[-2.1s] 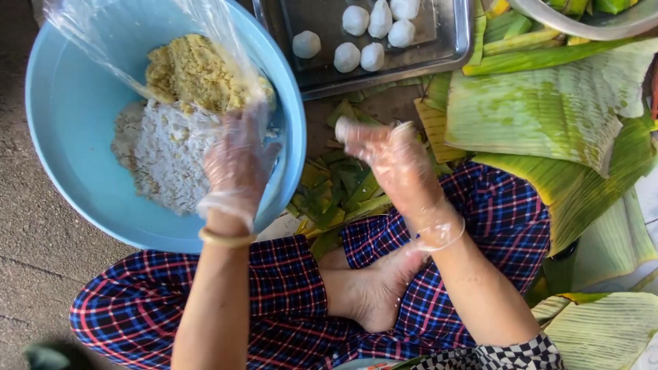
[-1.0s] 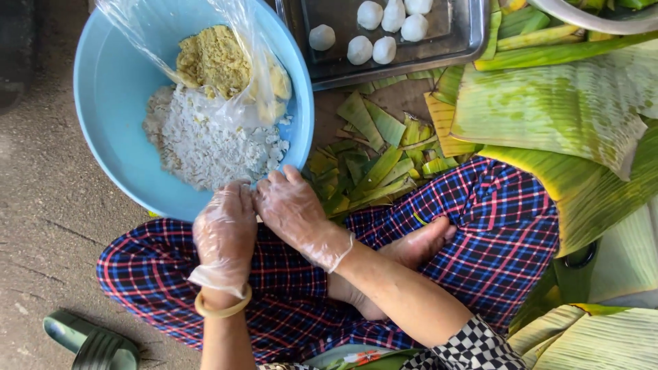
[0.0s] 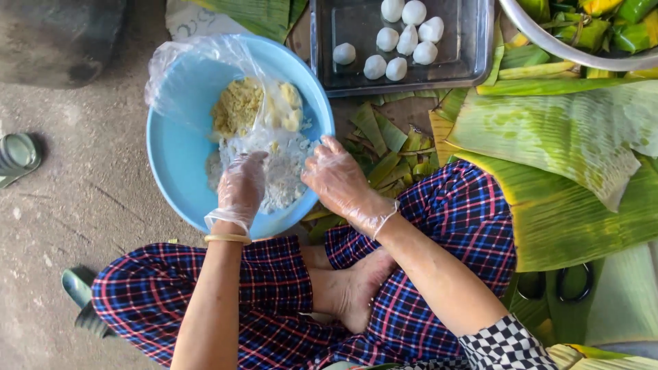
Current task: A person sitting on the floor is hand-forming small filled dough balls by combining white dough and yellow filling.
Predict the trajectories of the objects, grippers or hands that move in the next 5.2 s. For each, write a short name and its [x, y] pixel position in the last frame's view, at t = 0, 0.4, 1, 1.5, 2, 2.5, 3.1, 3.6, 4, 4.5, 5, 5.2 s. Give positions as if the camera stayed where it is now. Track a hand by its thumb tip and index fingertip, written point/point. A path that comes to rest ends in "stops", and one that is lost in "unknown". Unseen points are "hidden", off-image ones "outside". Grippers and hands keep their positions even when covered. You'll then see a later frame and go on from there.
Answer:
blue plastic basin: [241, 137] [237, 122] [246, 126] [248, 129] [254, 126] [248, 121] stops
clear plastic bag of yellow filling: [247, 105] [250, 99] [255, 93] [258, 93] [257, 93] [242, 88] [215, 85] [228, 91] [247, 97] [248, 92] stops
left hand: [260, 164]/[267, 154] [274, 125]/[267, 134] [224, 107]/[232, 88] [247, 90]/[247, 77] [302, 149]/[313, 135] [208, 95]/[204, 89] [187, 95]/[182, 100] [217, 137]/[224, 134] [222, 148]/[227, 132] [226, 146]/[236, 145] [233, 154]/[246, 135] [224, 172]/[232, 139]
right hand: [308, 173]/[307, 176] [313, 165]/[306, 165] [325, 173]/[306, 163] [330, 183]/[308, 164] [324, 169]/[314, 164] [277, 159]/[269, 140] [264, 179]/[257, 155] [261, 166]/[232, 140] [251, 163]/[241, 161] [258, 160]/[247, 151] [244, 169]/[241, 145] [249, 168]/[243, 149]

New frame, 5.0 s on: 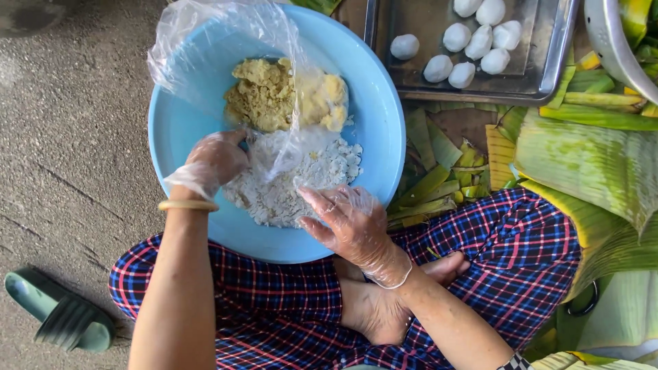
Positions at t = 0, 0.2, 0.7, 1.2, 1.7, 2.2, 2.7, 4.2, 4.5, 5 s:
white dough ball: hidden [243, 168] [253, 172] [300, 201] [296, 184] [248, 182] [252, 177] [304, 183] [297, 184] [284, 181]
left hand: [239, 159]/[251, 131] [243, 194]/[250, 149] [258, 176]/[261, 156] [296, 193]/[302, 182] [307, 195]/[299, 172] [257, 176]/[248, 177] [263, 174]/[255, 166] [311, 185]/[306, 170] [311, 190]/[303, 172] [287, 184]/[293, 173]
right hand: [302, 216]/[298, 186] [302, 211]/[296, 187] [309, 200]/[304, 189] [312, 217]/[305, 196] [333, 190]/[323, 162] [305, 171]/[306, 177] [322, 164]/[303, 144] [337, 196]/[330, 185] [335, 187]/[334, 182] [232, 54]/[249, 61]

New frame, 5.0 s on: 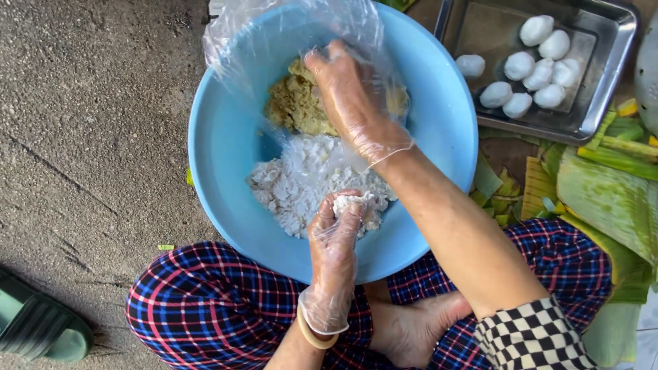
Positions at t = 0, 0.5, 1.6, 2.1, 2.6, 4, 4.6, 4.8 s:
white dough ball: [353, 206] [352, 207] [348, 189] [356, 197] [350, 199] [355, 216] [369, 207] [369, 210]
small lump of yellow filling: hidden hidden [383, 122] [363, 205] hidden [358, 219] [371, 214] hidden
left hand: [359, 210]/[361, 198] [355, 208]/[357, 194] [351, 195]/[348, 173] [350, 194]/[354, 176] [360, 203]/[346, 186] [339, 206]/[353, 205] [357, 209]/[361, 181] [363, 211]/[365, 195]
right hand: [309, 60]/[317, 68] [344, 112]/[339, 114] [373, 137]/[364, 116] [372, 208]/[365, 200] [367, 212]/[355, 198] [357, 224]/[349, 215] [372, 226]/[368, 196] [375, 222]/[370, 207]

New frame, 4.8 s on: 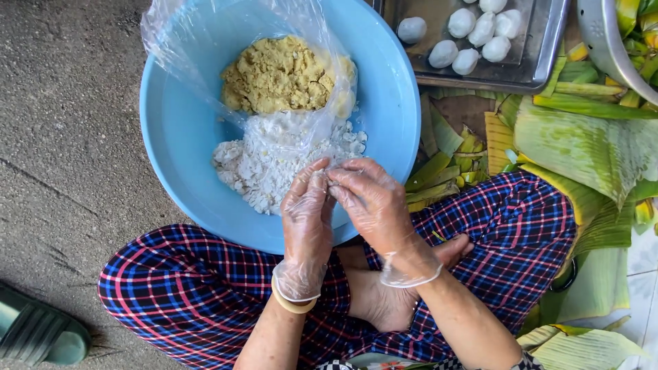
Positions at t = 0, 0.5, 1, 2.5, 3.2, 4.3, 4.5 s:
white dough ball: [328, 177] [320, 181] [299, 176] [357, 162] [360, 164] [349, 143] [352, 140]
left hand: [322, 178]/[325, 164] [303, 177]/[312, 162] [280, 165]/[289, 156] [348, 159]/[357, 140] [358, 160]/[368, 138] [345, 152]/[345, 133] [338, 147]/[350, 122]
right hand: [334, 187]/[325, 173] [324, 203]/[315, 165] [347, 205]/[322, 185] [369, 183]/[363, 145] [378, 163]/[380, 156] [360, 157]/[360, 147] [339, 169]/[361, 111]

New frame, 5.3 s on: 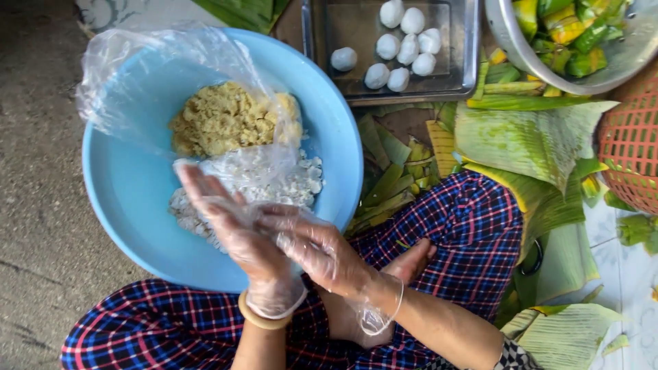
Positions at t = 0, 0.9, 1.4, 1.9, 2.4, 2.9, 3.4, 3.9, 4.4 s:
white dough ball: [257, 221] [269, 216] [314, 118] [356, 26] stops
white dough piece: hidden hidden hidden hidden hidden [285, 184] [273, 192] [276, 187] [268, 194]
left hand: [207, 210]/[180, 168] [258, 224]/[234, 187] [137, 225]/[123, 177] [82, 231]/[64, 194] [197, 205]/[201, 173] [231, 191]/[236, 165] [272, 204]/[265, 168] [264, 188]/[263, 164] [274, 190]/[264, 170]
right hand: [278, 244]/[257, 223] [283, 236]/[261, 213] [355, 36]/[350, 7] [285, 193]/[285, 192] [308, 212]/[291, 177] [285, 194]/[277, 179] [270, 226]/[249, 173] [295, 197]/[274, 161] [305, 184]/[296, 169]

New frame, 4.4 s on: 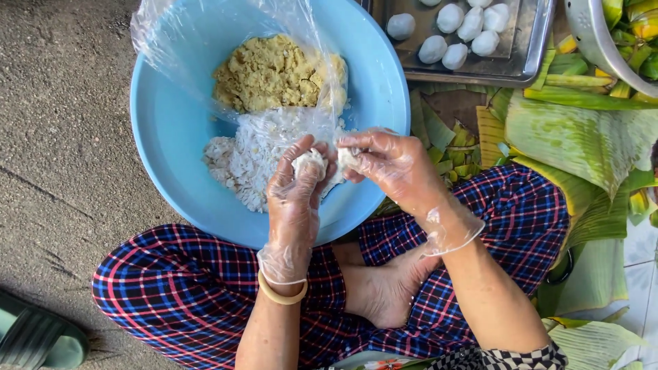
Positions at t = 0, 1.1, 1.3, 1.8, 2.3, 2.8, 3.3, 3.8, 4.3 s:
white dough piece: [311, 164] [317, 166] [308, 160] [249, 161] [267, 147] [279, 141] [269, 146] [253, 146] [269, 147]
small lump of yellow filling: hidden hidden hidden hidden hidden [294, 138] [279, 148] [259, 147] [273, 145]
left hand: [318, 162]/[308, 140] [331, 172]/[316, 140] [320, 158]/[297, 130] [247, 162]/[231, 139] [281, 153]/[252, 127] [264, 142]/[274, 115] [258, 139]/[252, 125] [246, 153]/[232, 127] [260, 152]/[256, 128]
right hand: [351, 159]/[344, 143] [318, 171]/[315, 134] [326, 161]/[326, 106] [295, 84]/[294, 83] [304, 73]/[297, 67] [295, 142]/[282, 132] [296, 130]/[287, 119] [300, 71]/[298, 90] [283, 147]/[265, 104]

